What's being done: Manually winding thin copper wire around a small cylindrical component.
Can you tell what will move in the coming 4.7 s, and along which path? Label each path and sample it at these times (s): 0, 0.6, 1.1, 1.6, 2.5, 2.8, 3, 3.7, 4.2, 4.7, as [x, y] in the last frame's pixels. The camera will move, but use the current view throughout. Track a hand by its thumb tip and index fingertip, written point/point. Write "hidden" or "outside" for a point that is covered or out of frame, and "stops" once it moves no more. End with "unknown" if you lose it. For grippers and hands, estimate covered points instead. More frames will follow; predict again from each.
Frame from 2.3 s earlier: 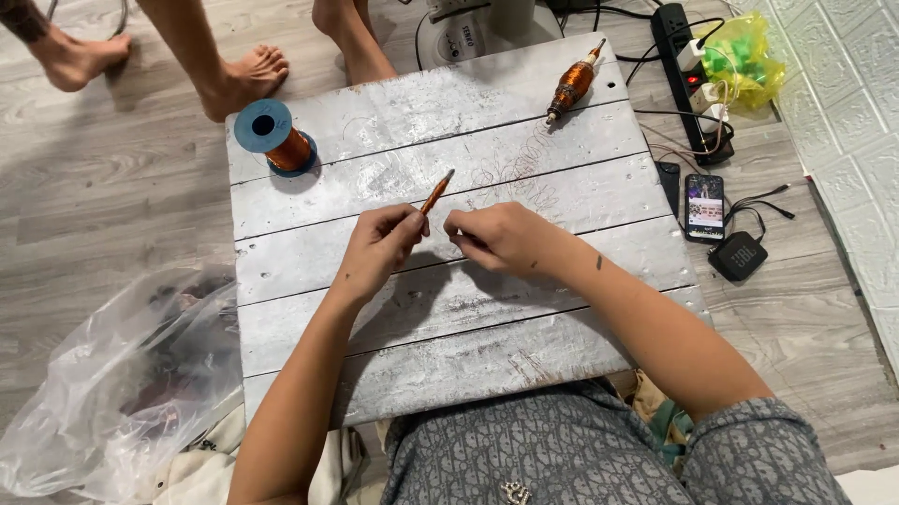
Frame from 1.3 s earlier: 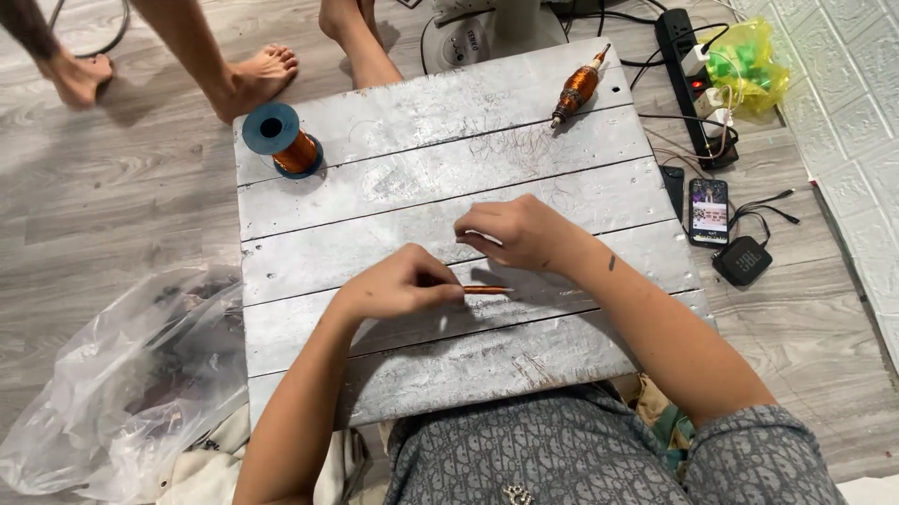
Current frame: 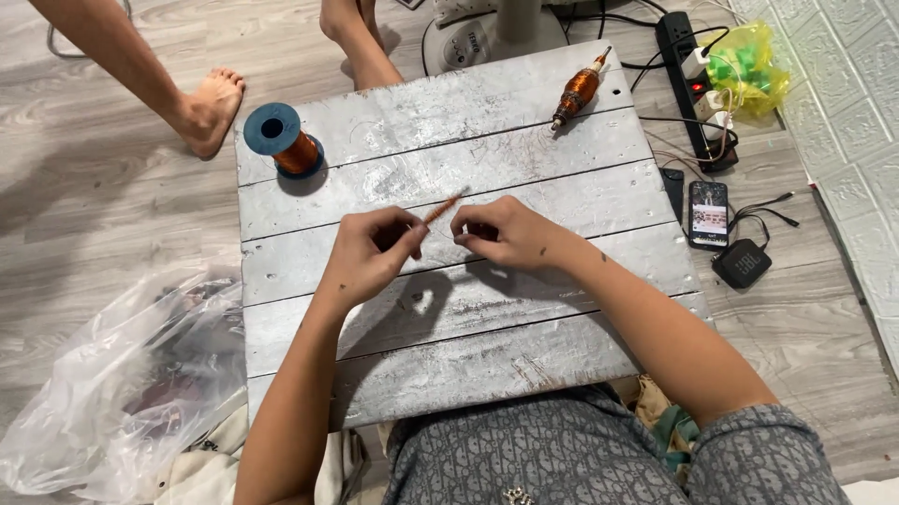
small copper-wound rod: [440, 210] [437, 207] [453, 220] [460, 244] [478, 264] [462, 251] [452, 222] [469, 257] [445, 198] [439, 197]
loose thin copper wire: [517, 157] [560, 196] [597, 194] [594, 189] [598, 198] [587, 193] [583, 191] [587, 192] [589, 190] [583, 183]
left hand: [423, 232]/[426, 236] [419, 225]/[422, 231] [430, 230]/[438, 235] [443, 258]/[449, 256] [450, 271]/[459, 272] [444, 266]/[444, 261] [432, 237]/[438, 238] [445, 263]/[448, 272] [428, 217]/[436, 234] [423, 216]/[430, 229]
right hand: [462, 239]/[452, 232] [454, 254]/[451, 250] [461, 230]/[460, 226] [458, 240]/[456, 240] [462, 226]/[462, 228] [456, 239]/[460, 241] [460, 253]/[463, 247] [462, 229]/[465, 228] [464, 227]/[467, 225] [468, 232]/[456, 225]

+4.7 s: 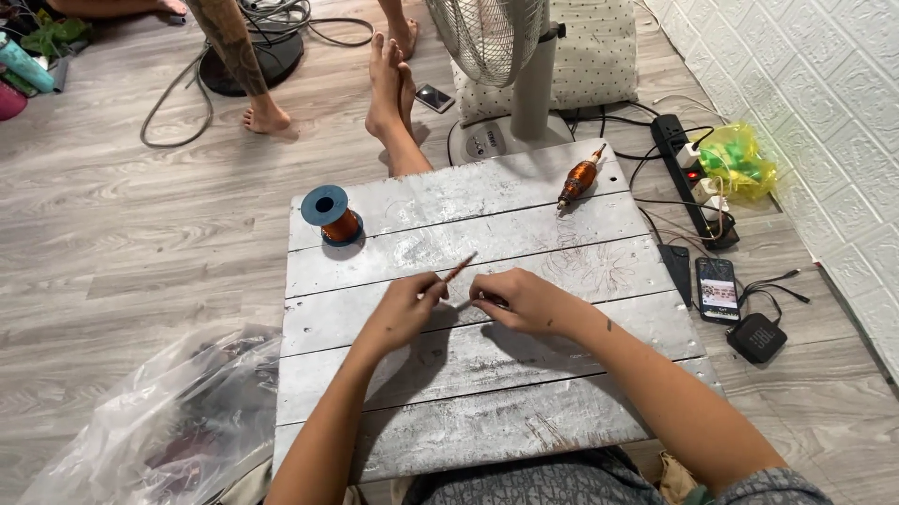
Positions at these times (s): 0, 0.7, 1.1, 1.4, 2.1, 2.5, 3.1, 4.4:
small copper-wound rod: [455, 271] [460, 269] [472, 315] [455, 266] [456, 269] [457, 272] [493, 339] [457, 282]
left hand: [440, 287]/[446, 299] [447, 284]/[450, 300] [456, 322]/[455, 335] [443, 276]/[444, 298] [446, 279]/[452, 284] [445, 284]/[450, 307] [479, 338]/[474, 359] [447, 288]/[448, 306]
right hand: [481, 302]/[469, 296] [477, 303]/[480, 300] [481, 309]/[486, 310] [485, 301]/[486, 298] [479, 301]/[483, 301] [476, 302]/[480, 306] [482, 305]/[489, 310] [477, 294]/[478, 296]

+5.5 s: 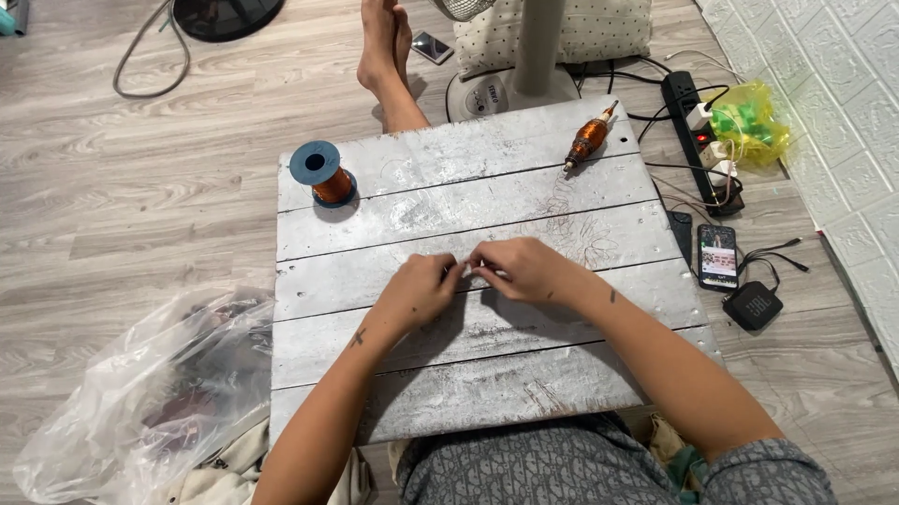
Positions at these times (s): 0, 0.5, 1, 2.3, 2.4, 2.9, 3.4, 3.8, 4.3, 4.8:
small copper-wound rod: [465, 265] [471, 276] [456, 241] [466, 251] [471, 268] [453, 254] [491, 320] [441, 230] [462, 271] [459, 252]
left hand: [461, 268]/[457, 285] [462, 279]/[462, 300] [449, 253]/[444, 265] [456, 259]/[458, 278] [460, 274]/[462, 291] [447, 262]/[442, 280] [477, 324]/[470, 341] [432, 239]/[436, 263] [452, 283]/[457, 282] [448, 260]/[447, 264]
right hand: [478, 269]/[479, 269] [481, 265]/[476, 265] [479, 272]/[475, 267] [477, 262]/[477, 266] [480, 262]/[477, 265] [475, 276]/[474, 275] [478, 272]/[482, 267] [471, 268]/[471, 268] [479, 246]/[479, 244] [469, 272]/[470, 271]

